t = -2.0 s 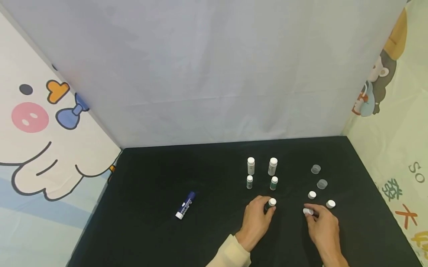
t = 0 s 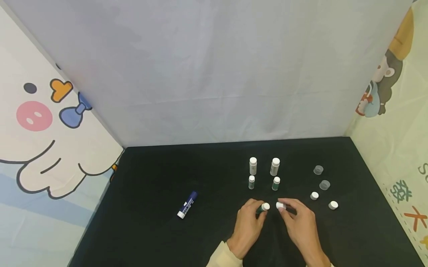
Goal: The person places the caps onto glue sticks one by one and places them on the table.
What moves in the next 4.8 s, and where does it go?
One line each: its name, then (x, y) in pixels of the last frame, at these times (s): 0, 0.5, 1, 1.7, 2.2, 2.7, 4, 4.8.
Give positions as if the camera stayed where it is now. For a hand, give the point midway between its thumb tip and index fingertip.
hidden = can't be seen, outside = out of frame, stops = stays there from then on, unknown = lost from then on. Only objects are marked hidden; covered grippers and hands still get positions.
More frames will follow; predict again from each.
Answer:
green and white glue stick: (261, 209) (259, 211) (257, 211) (256, 212) (256, 212) (255, 214) (254, 213) (252, 213)
white glue stick cap: (281, 205) (276, 207) (270, 207) (267, 208) (265, 209) (263, 211) (260, 210) (258, 210)
left hand: (261, 204) (258, 205) (256, 206) (256, 206) (255, 206) (255, 207) (254, 206) (252, 209)
right hand: (273, 200) (268, 201) (263, 201) (260, 203) (258, 204) (256, 206) (253, 202) (251, 203)

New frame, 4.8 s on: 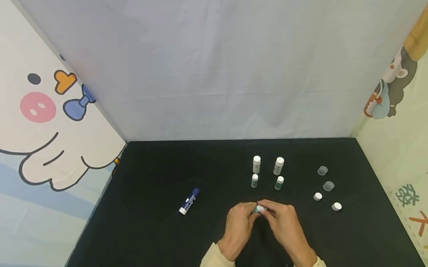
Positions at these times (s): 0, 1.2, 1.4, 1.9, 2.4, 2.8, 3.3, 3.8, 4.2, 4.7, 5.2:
green and white glue stick: (254, 212) (253, 212) (253, 213) (250, 213) (247, 213) (244, 213) (239, 213) (234, 212) (229, 211) (223, 210) (219, 211)
white glue stick cap: (261, 209) (259, 209) (259, 210) (256, 210) (253, 209) (251, 208) (246, 208) (241, 208) (235, 206) (229, 206) (224, 206)
left hand: (254, 207) (254, 208) (253, 209) (250, 209) (247, 209) (245, 210) (240, 208) (236, 208) (230, 206) (225, 207) (221, 207)
right hand: (253, 201) (253, 202) (252, 202) (249, 202) (247, 202) (244, 202) (239, 202) (235, 202) (229, 200) (224, 200) (219, 200)

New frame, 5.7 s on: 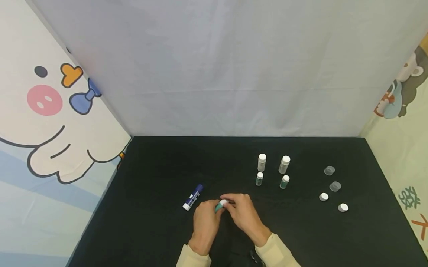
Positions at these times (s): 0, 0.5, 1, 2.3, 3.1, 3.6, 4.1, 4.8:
green and white glue stick: (218, 208) (216, 206) (214, 205) (210, 205) (209, 205) (211, 204) (210, 205) (209, 207)
white glue stick cap: (223, 202) (221, 201) (218, 199) (214, 198) (213, 198) (214, 197) hidden hidden
left hand: (220, 204) (217, 202) (212, 202) (208, 203) (208, 203) (212, 197) (218, 194) (229, 191)
right hand: (219, 196) (218, 194) (215, 193) (212, 193) (212, 194) (221, 192) (237, 191) (256, 191)

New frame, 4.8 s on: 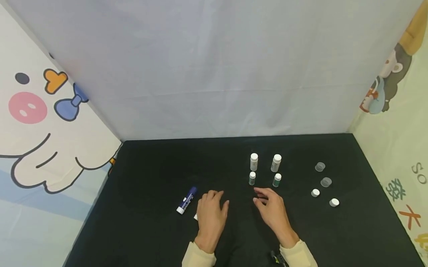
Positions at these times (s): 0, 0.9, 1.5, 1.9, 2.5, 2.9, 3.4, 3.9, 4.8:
left hand: (222, 192) (230, 190) (234, 189) (237, 186) (241, 183) (242, 179) (245, 174) (248, 174) (249, 175)
right hand: (250, 191) (272, 189) (286, 188) (293, 188) (305, 188) (311, 187) (312, 187) (307, 187) (305, 191)

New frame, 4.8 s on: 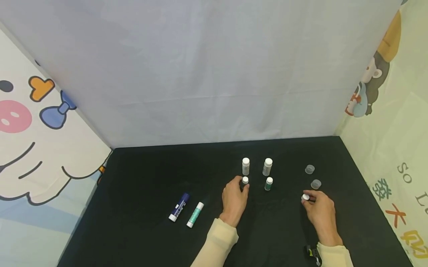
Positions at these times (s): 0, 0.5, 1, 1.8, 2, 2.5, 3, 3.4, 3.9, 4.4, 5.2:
green and white glue stick: (244, 183) (243, 185) (242, 188) (241, 194) (241, 196) (240, 199) (239, 202) (238, 204) (237, 205) (236, 207) (236, 209)
white glue stick cap: (306, 197) (305, 198) (301, 197) (289, 196) (286, 196) (275, 196) (264, 197) (259, 199) (252, 201) (248, 202) (246, 204)
left hand: (241, 179) (242, 180) (240, 184) (241, 189) (240, 191) (239, 194) (237, 197) (237, 198) (236, 200) stops
right hand: (296, 193) (297, 194) (294, 193) (281, 190) (278, 190) (268, 190) (258, 192) (253, 194) (247, 196) (244, 198) (241, 200)

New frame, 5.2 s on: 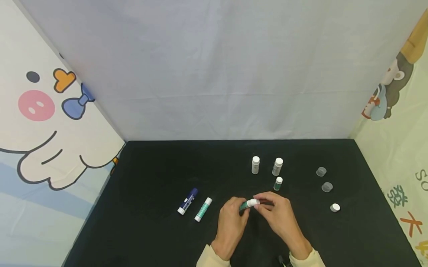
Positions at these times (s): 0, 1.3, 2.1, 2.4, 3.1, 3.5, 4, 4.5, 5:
green and white glue stick: (244, 206) (243, 208) (240, 207) (239, 208) (238, 210) (241, 209) (239, 210) (235, 209) (229, 210)
white glue stick cap: (255, 202) (249, 203) (246, 203) (245, 204) (244, 205) (245, 206) (245, 206) (240, 204) (233, 204)
left hand: (243, 201) (241, 203) (239, 203) (238, 204) (237, 205) (239, 206) (238, 206) (233, 204) (227, 206)
right hand: (249, 197) (244, 198) (242, 197) (240, 198) (240, 199) (240, 200) (239, 200) (235, 198) (229, 198)

